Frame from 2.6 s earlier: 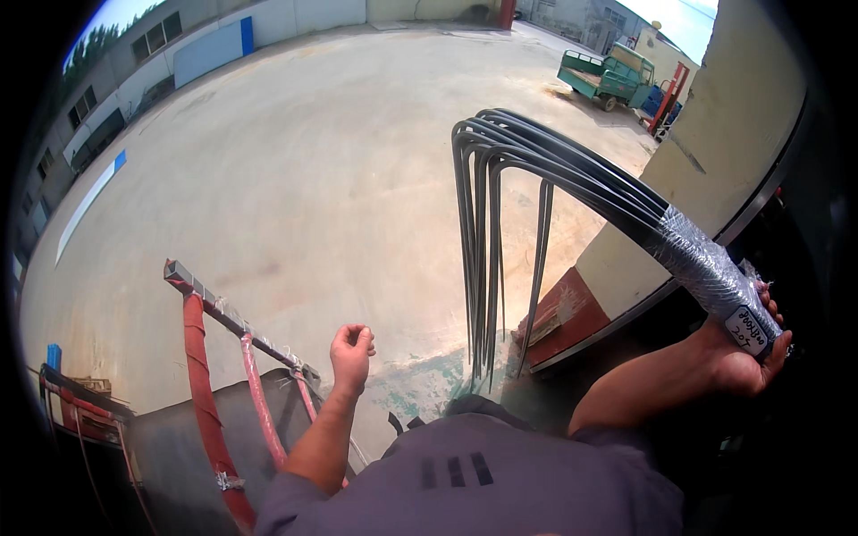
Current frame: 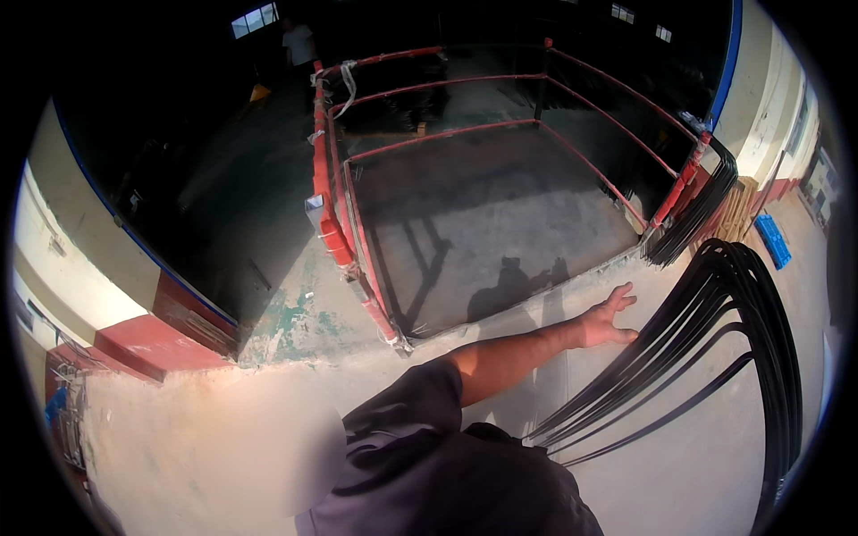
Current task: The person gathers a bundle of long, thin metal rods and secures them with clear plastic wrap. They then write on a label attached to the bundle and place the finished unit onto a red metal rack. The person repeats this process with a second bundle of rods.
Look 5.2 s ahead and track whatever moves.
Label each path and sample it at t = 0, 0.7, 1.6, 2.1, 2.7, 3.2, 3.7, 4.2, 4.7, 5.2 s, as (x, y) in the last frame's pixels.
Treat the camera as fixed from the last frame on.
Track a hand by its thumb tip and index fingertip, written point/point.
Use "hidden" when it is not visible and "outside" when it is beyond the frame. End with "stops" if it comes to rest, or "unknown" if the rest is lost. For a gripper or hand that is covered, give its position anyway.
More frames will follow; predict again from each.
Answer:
thin wrapped bundle of bent metal rods: (775, 389) (561, 189) (576, 134) (525, 76) outside outside outside outside (453, 15) (503, 0)
left hand: (632, 338)/(631, 289) (571, 181)/(568, 167) (564, 33)/(563, 35) (511, 30)/(512, 27) (468, 19)/(467, 17) (452, 12)/(450, 11) (441, 22)/(440, 20) (431, 30)/(427, 33) (439, 35)/(434, 34) (434, 45)/(428, 47)

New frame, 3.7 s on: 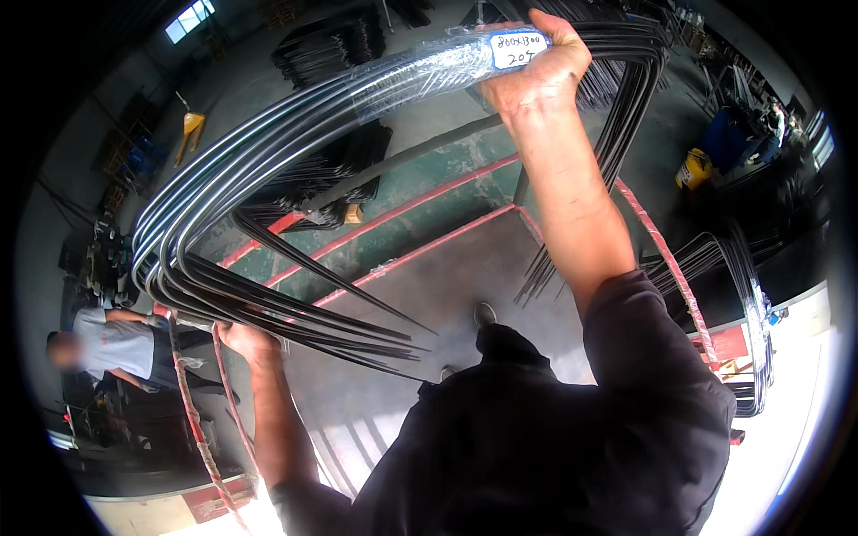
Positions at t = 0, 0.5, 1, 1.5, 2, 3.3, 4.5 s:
thin wrapped bundle of bent metal rods: (463, 62) (412, 31) (288, 145) (443, 70) stops
left hand: (241, 296)/(236, 293) (257, 217)/(255, 220) (287, 193)/(279, 184) (284, 231)/(278, 226) (434, 253)/(438, 242) (717, 418)/(721, 418) (714, 423)/(714, 418)
right hand: (535, 13)/(516, 21) (453, 3)/(446, 8) (442, 11)/(432, 15) (470, 66)/(459, 84) (652, 400)/(664, 415) (450, 512)/(443, 510) outside

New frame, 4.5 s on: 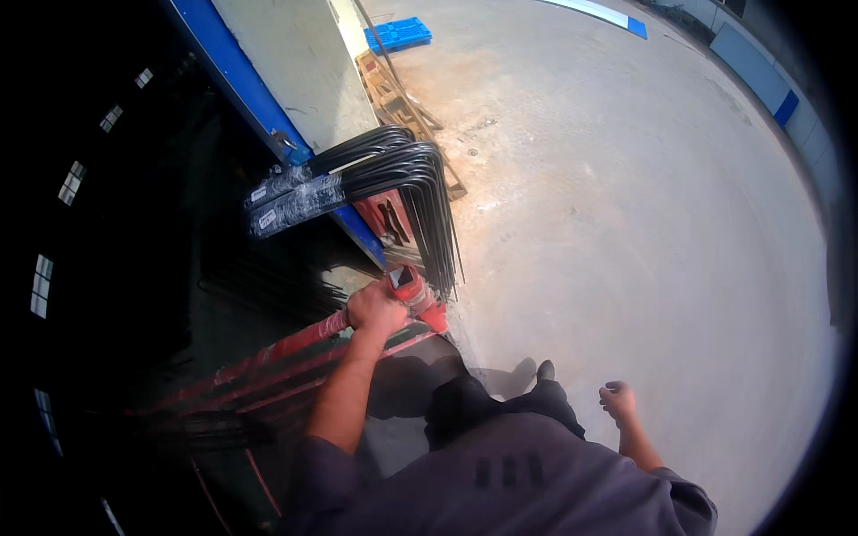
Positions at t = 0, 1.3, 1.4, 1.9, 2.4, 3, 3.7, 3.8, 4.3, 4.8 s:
thick wrapped bundle of bent metal rods: (300, 205) (300, 205) (300, 205) (300, 205) (300, 205) (300, 205) (293, 214) (294, 210) (296, 231) (322, 216)
left hand: (393, 302)/(390, 299) (391, 297)/(384, 294) (393, 296)/(385, 293) (375, 307)/(370, 315) (377, 307)/(371, 305) (379, 313)/(371, 306) (455, 293)/(445, 294) (443, 251)/(430, 254) (289, 248)/(290, 224) (303, 226)/(311, 193)
right hand: (601, 392)/(607, 387) (406, 179)/(388, 153) (400, 176)/(381, 149) (390, 201)/(363, 170) (386, 201)/(363, 171) (390, 210)/(365, 173) (377, 204)/(343, 167) (378, 206)/(341, 169) (399, 207)/(351, 174) (432, 186)/(379, 160)

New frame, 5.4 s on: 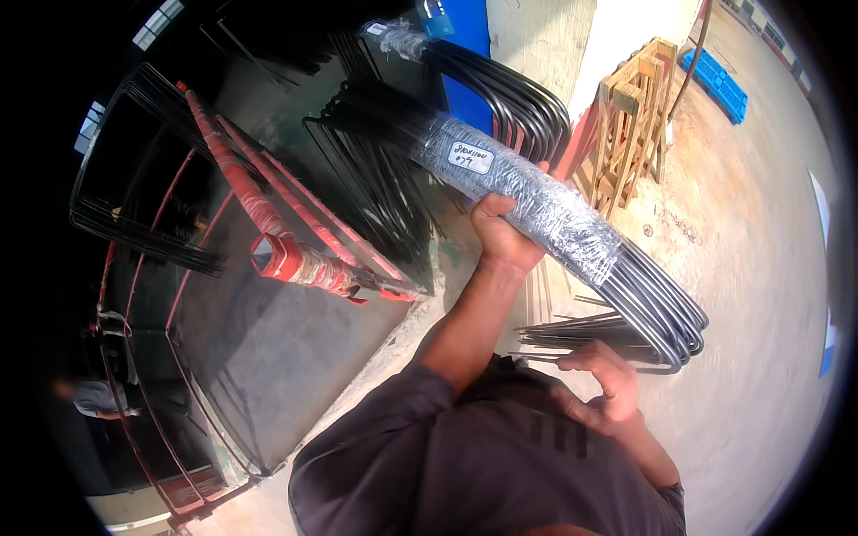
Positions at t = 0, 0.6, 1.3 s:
thick wrapped bundle of bent metal rods: (523, 194) (580, 258) (609, 327)
left hand: (505, 203)/(537, 163) (587, 292)/(624, 233) (533, 326)/(579, 259)
right hand: (572, 375)/(580, 322) (678, 353)/(677, 273) (702, 446)/(725, 315)

